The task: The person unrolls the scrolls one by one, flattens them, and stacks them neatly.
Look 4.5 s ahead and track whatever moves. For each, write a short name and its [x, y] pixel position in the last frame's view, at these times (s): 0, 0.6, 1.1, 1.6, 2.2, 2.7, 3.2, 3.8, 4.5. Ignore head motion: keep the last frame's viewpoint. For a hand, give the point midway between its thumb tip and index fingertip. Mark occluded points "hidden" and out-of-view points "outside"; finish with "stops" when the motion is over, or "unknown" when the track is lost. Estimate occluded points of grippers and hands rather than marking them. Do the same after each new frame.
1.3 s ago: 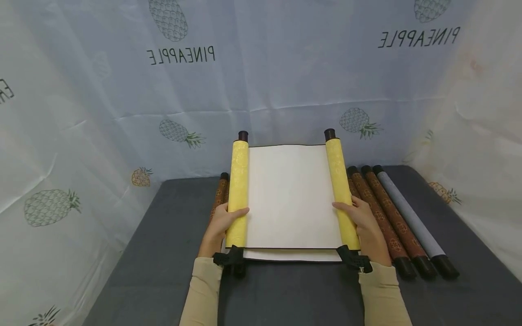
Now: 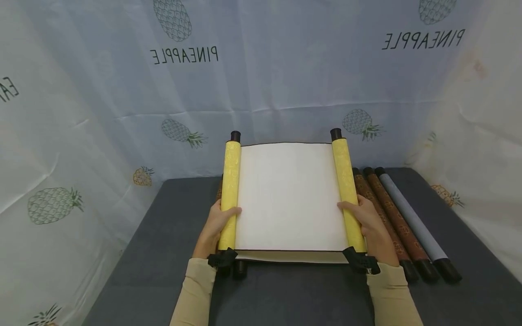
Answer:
left hand: [234, 206] [231, 209] [229, 203] [224, 203] [222, 207] [214, 200] [216, 201] [215, 204] [211, 203]
right hand: [344, 202] [348, 204] [347, 202] [351, 201] [352, 205] [352, 201] [351, 202] [358, 200] [363, 200]

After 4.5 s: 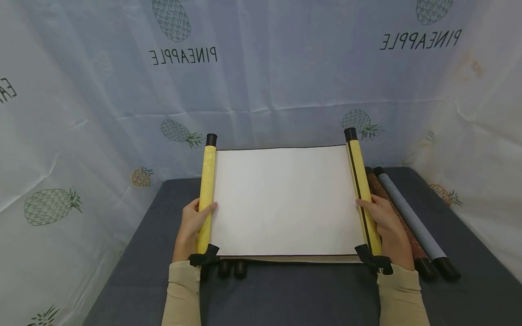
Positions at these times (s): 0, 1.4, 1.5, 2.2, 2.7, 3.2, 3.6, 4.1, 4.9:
left hand: [210, 203] [204, 203] [204, 203] [201, 202] [199, 204] [197, 206] [195, 205] [191, 201] [184, 199]
right hand: [361, 200] [363, 201] [363, 201] [368, 202] [369, 201] [370, 204] [371, 203] [374, 202] [375, 201]

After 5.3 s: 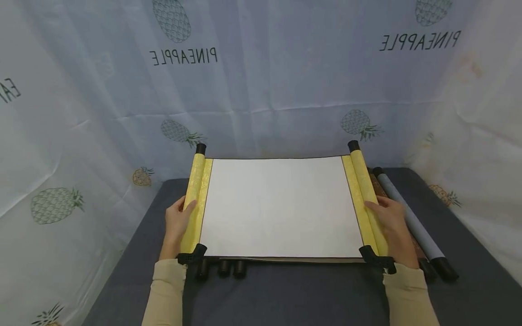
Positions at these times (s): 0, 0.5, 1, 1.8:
yellow scroll with white paper: [280, 207] [278, 212] [276, 217] [276, 218]
left hand: [188, 198] [191, 202] [192, 209] [195, 215]
right hand: [374, 201] [368, 204] [363, 210] [361, 212]

